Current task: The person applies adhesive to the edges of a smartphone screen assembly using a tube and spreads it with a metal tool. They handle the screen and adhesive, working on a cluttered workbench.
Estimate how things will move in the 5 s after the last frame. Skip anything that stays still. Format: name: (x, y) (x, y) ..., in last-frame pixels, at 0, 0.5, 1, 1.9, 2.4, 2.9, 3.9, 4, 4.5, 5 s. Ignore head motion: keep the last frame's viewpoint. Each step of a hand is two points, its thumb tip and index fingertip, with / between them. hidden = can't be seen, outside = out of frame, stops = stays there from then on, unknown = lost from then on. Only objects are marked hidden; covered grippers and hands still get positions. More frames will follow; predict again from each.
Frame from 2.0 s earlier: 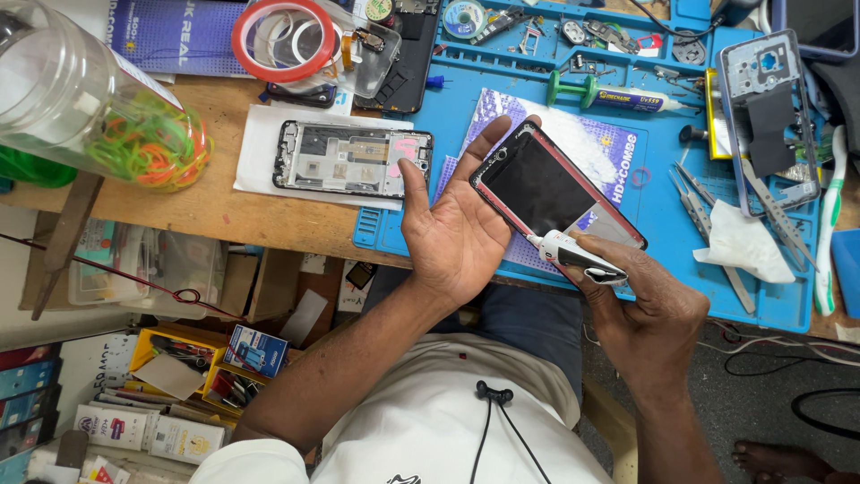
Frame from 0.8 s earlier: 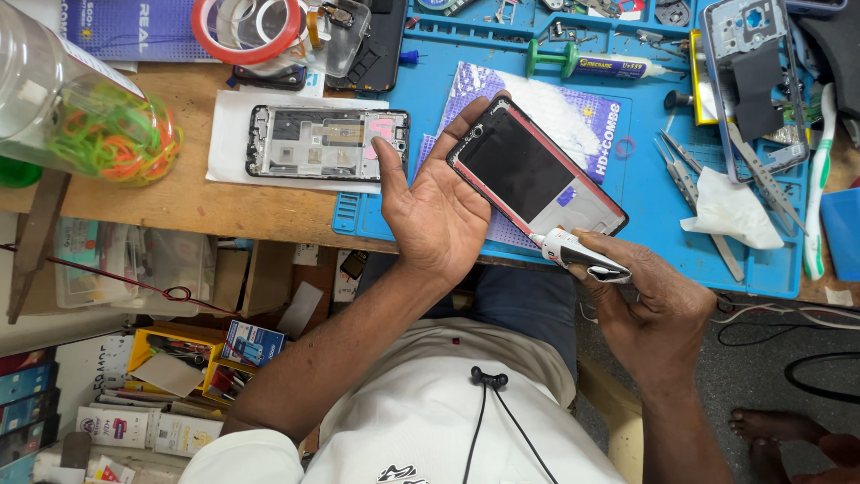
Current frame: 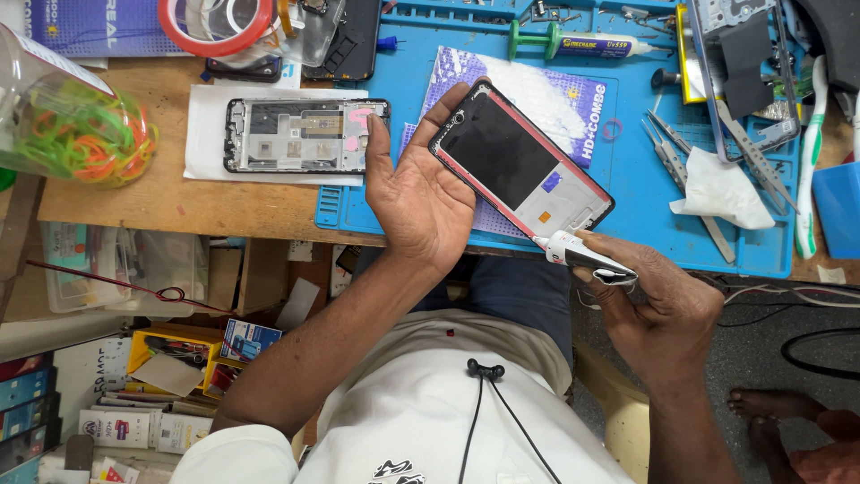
phone screen assembly with red edges: (521, 168) (521, 168) (521, 168) (521, 169) (517, 171) (501, 163) stops
black and white adhesive tube: (586, 257) (597, 270) (605, 278) (659, 251) (647, 196) (609, 160) (524, 79) (525, 79) (518, 79) (518, 77)
left hand: (367, 119)/(462, 93) (368, 119)/(463, 92) (369, 120)/(465, 91) (375, 117)/(465, 90) (359, 111)/(466, 82) (342, 115)/(449, 83) (347, 110)/(453, 77) stops
right hand: (578, 270)/(594, 236) (591, 281)/(605, 249) (600, 288)/(614, 256) (659, 274)/(677, 233) (647, 213)/(654, 193) outside (523, 98)/(522, 60) (521, 98)/(521, 63) stops

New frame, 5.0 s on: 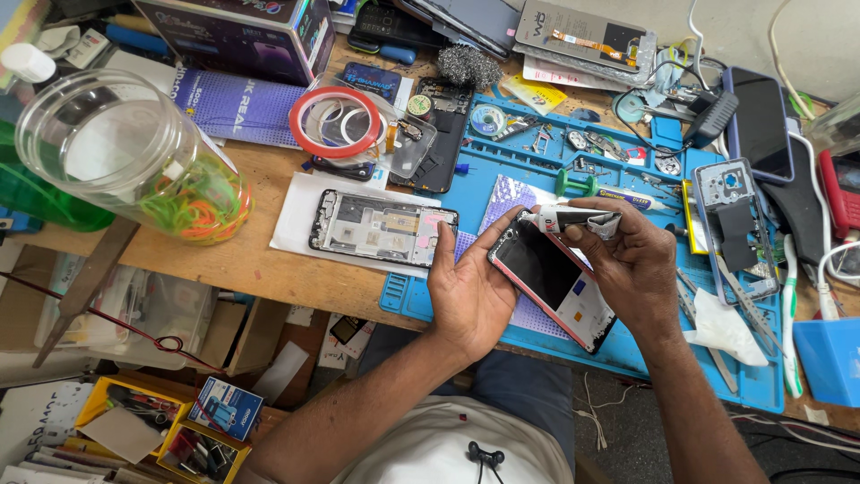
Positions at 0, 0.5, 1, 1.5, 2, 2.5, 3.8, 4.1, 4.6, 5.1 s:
black and white adhesive tube: (574, 219) (574, 217) (574, 218) (573, 220) (575, 218) (572, 216) (570, 235) (571, 237) (566, 232) (568, 230)
right hand: (570, 232)/(574, 205) (570, 229)/(572, 202) (569, 230)/(575, 203) (569, 231)/(571, 205) (570, 229)/(574, 202) (566, 228)/(573, 201) (560, 247)/(577, 218) (563, 247)/(579, 217) (556, 244)/(573, 211) (555, 240)/(573, 210)

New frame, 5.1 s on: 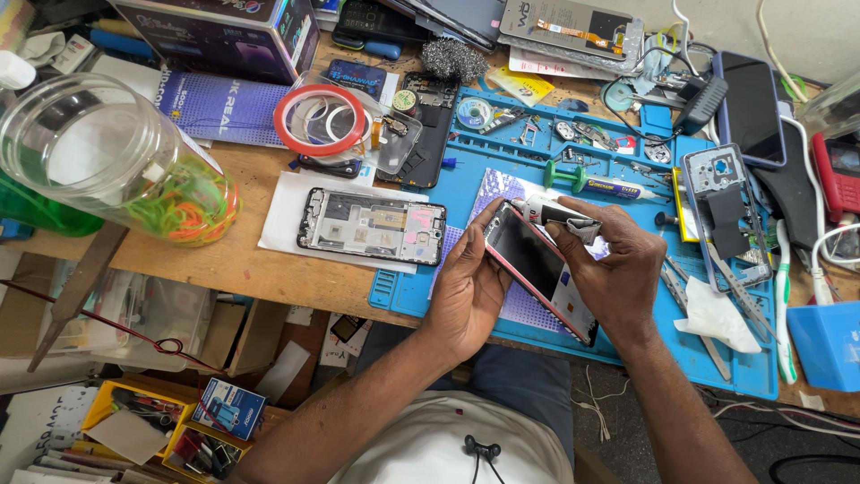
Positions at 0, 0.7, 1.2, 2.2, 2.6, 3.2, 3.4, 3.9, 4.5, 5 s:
phone screen assembly with red edges: (542, 273) (543, 271) (544, 271) (542, 293) (537, 292) (538, 291) (537, 293) (538, 292) (538, 298) (542, 298)
black and white adhesive tube: (559, 218) (559, 222) (580, 221) (575, 253) (565, 251) (565, 251) (563, 254) (561, 256) (568, 266) (579, 272)
left hand: (469, 226)/(502, 203) (472, 227)/(501, 201) (471, 229)/(502, 204) (440, 244)/(503, 225) (443, 243)/(501, 227) (453, 244)/(505, 225) (461, 245)/(503, 228) stops
right hand: (547, 229)/(564, 198) (549, 233)/(565, 204) (571, 230)/(587, 204) (567, 262)/(581, 236) (555, 262)/(571, 237) (556, 260)/(571, 234) (555, 265)/(568, 240) (554, 263)/(568, 238) (559, 271)/(574, 247) (569, 276)/(584, 252)

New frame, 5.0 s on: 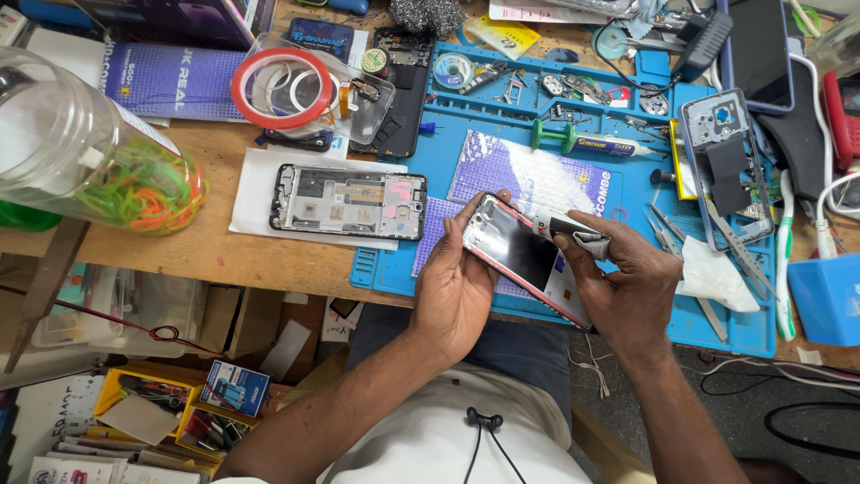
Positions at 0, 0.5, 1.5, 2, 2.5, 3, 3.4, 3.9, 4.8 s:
black and white adhesive tube: (571, 234) (574, 233) (580, 232) (583, 234) (584, 234) (585, 237) (586, 237) (596, 246) (608, 253)
right hand: (560, 239)/(575, 211) (561, 240)/(578, 214) (571, 238)/(581, 217) (573, 239)/(583, 218) (571, 240)/(583, 218) (573, 243)/(589, 219) (573, 245)/(591, 221) (586, 249)/(597, 229) (599, 256)/(611, 238)

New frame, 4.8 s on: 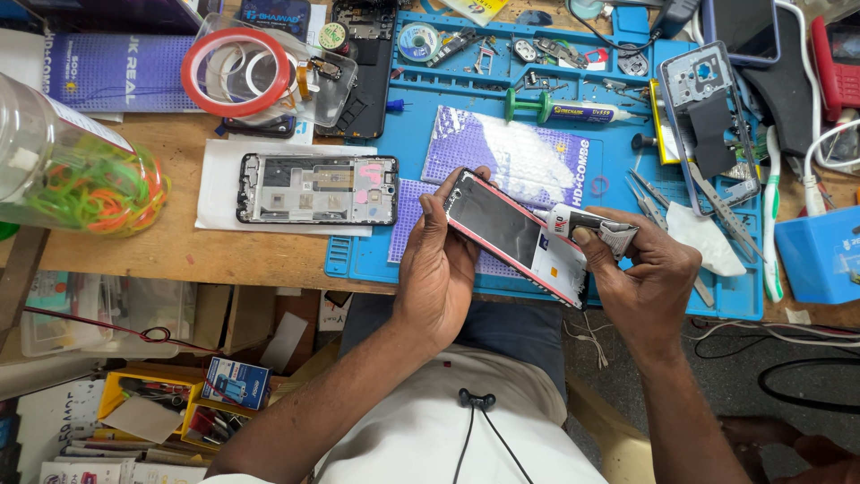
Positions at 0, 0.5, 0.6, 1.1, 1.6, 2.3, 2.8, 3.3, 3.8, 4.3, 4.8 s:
phone screen assembly with red edges: (517, 239) (517, 238) (518, 239) (517, 239) (517, 237) (515, 237) (513, 237) (512, 236) (512, 237) (518, 243) (540, 262)
black and white adhesive tube: (589, 229) (594, 231) (595, 232) (600, 231) (597, 233) (606, 245) (615, 252) (625, 262) (634, 272) (642, 284) (633, 300)
left hand: (424, 200)/(466, 171) (420, 198)/(465, 170) (423, 199)/(467, 169) (421, 199)/(466, 168) (424, 198)/(468, 168) (418, 197)/(466, 168) (418, 197)/(463, 170) (418, 198)/(463, 169) (417, 201)/(460, 170) (426, 222)/(460, 172) (479, 289)/(487, 195)
right hand: (579, 232)/(591, 213) (586, 238)/(598, 219) (585, 237)/(598, 218) (588, 235)/(600, 217) (589, 238)/(598, 221) (596, 249)/(609, 232) (606, 257)/(618, 239) (615, 265)/(629, 246) (624, 276)/(637, 258) (631, 285)/(645, 268) (620, 304)/(642, 286)

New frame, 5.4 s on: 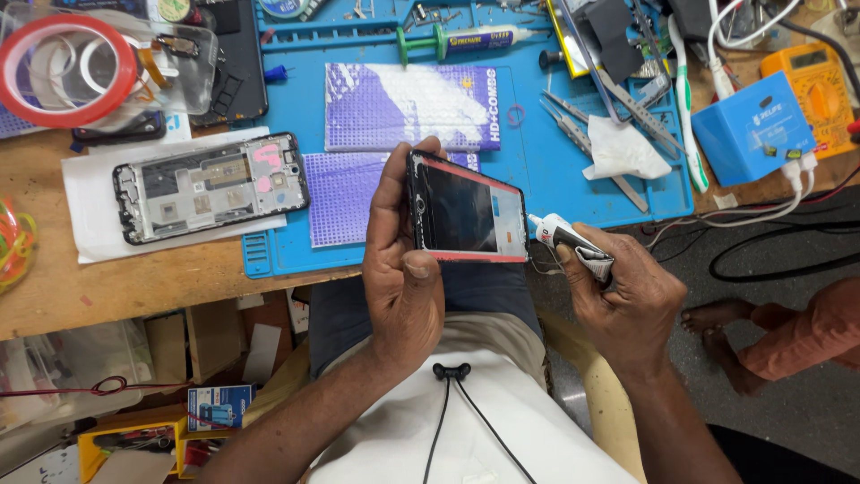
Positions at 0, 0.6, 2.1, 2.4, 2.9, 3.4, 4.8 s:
phone screen assembly with red edges: (466, 210) (467, 214) (489, 255) (453, 206) (453, 190) (448, 191) (440, 192)
black and white adhesive tube: (572, 243) (574, 267) (568, 298) (636, 283) (711, 227) (538, 159) (390, 254)
left hand: (416, 263)/(399, 154) (414, 267)/(399, 160) (475, 355)/(447, 215) (364, 251)/(379, 157) (283, 186)/(388, 123) (275, 182)/(384, 121) (371, 281)/(405, 207)
right hand: (561, 248)/(580, 226) (565, 275)/(581, 253) (563, 303)/(572, 281) (631, 292)/(641, 279) (668, 216)/(683, 200) (534, 167)/(535, 142) (485, 222)/(464, 215)

